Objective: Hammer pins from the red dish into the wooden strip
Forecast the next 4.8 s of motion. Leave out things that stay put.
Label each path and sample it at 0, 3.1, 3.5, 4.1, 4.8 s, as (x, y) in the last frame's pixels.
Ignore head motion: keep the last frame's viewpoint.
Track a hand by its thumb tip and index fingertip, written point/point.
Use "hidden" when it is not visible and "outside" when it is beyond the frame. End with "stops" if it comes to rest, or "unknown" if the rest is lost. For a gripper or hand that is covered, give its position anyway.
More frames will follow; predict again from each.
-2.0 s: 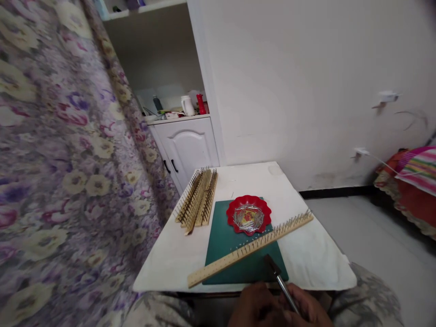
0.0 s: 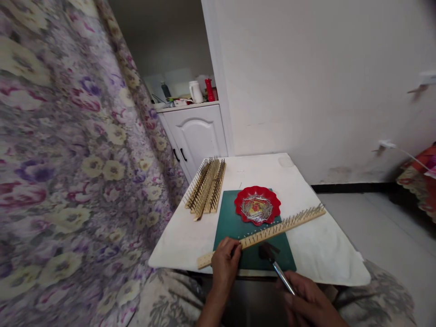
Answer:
claw hammer with metal handle: (279, 271) hidden hidden (289, 268) (290, 267)
small metal pin: hidden hidden hidden (279, 283) (234, 243)
left hand: (239, 245)/(242, 249) (265, 298)/(273, 299) (278, 307)/(282, 305) (273, 285)/(273, 285) (233, 242)/(236, 245)

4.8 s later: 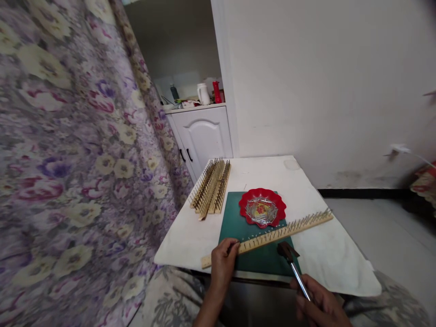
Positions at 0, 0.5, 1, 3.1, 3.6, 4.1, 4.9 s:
claw hammer with metal handle: (295, 271) (287, 268) (249, 253) hidden hidden hidden (292, 273)
left hand: (237, 243)/(240, 246) (237, 243)/(241, 246) (237, 245)/(240, 250) (255, 214)/(257, 216) (255, 208)/(257, 211) (270, 286)/(280, 290) (265, 280)/(265, 285)
right hand: (295, 292)/(292, 291) (288, 291)/(285, 289) (248, 271)/(248, 268) unknown

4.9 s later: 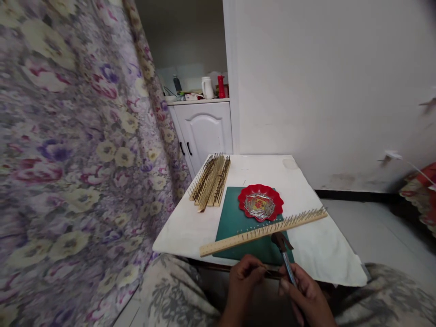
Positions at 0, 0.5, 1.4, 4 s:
claw hammer with metal handle: (287, 262) (283, 267) (251, 250) hidden
small metal pin: (270, 270) (237, 239) (237, 240) hidden
left hand: (262, 267)/(262, 272) (236, 240)/(238, 244) (235, 241)/(237, 246) (250, 204)/(251, 206)
right hand: (281, 279)/(281, 274) (281, 286)/(279, 283) (249, 263)/(250, 267) unknown

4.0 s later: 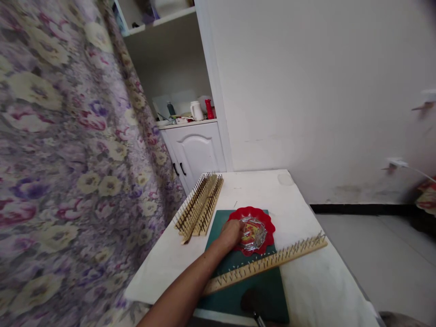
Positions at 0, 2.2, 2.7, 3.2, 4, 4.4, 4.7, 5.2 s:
claw hammer with metal handle: hidden hidden hidden (283, 313) outside outside outside (238, 309)
small metal pin: hidden (241, 220) (238, 217) (242, 251) outside (211, 286) (215, 283) (217, 282)
left hand: (240, 234)/(242, 236) (244, 224)/(242, 222) (240, 218)/(238, 221) outside outside (208, 285)/(211, 292) (212, 281)/(216, 287) (215, 281)/(218, 286)

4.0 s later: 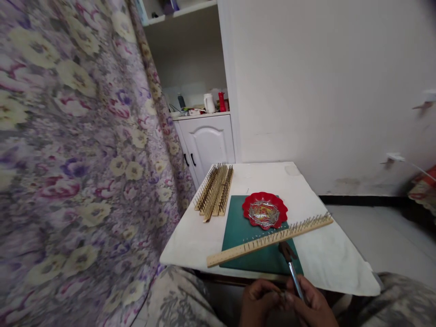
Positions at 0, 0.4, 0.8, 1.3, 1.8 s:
claw hammer with metal handle: (292, 270) (291, 274) (290, 275) (267, 257) (252, 252)
small metal pin: (281, 292) (239, 246) stops
left hand: (277, 294)/(277, 294) (237, 245)/(239, 251) (239, 244)/(241, 249) (240, 245)/(243, 249) (239, 247)/(241, 253)
right hand: (287, 291)/(289, 292) (287, 293)/(290, 299) (286, 293)/(289, 299) (269, 268)/(267, 279) (251, 257)/(249, 267)

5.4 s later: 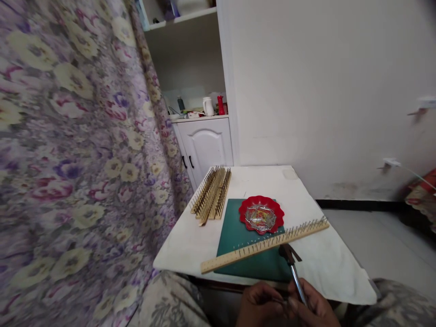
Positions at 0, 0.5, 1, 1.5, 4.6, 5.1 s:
claw hammer with metal handle: hidden (287, 277) (284, 280) (263, 272) (272, 283) (273, 286)
small metal pin: (284, 296) (233, 257) (234, 255) (236, 256) hidden hidden
small metal pin: hidden hidden hidden hidden (227, 226) (228, 251)
left hand: (284, 310)/(280, 303) (233, 258)/(235, 265) (233, 255)/(236, 260) (234, 256)/(237, 260) (228, 226)/(227, 226) (228, 250)/(229, 252)

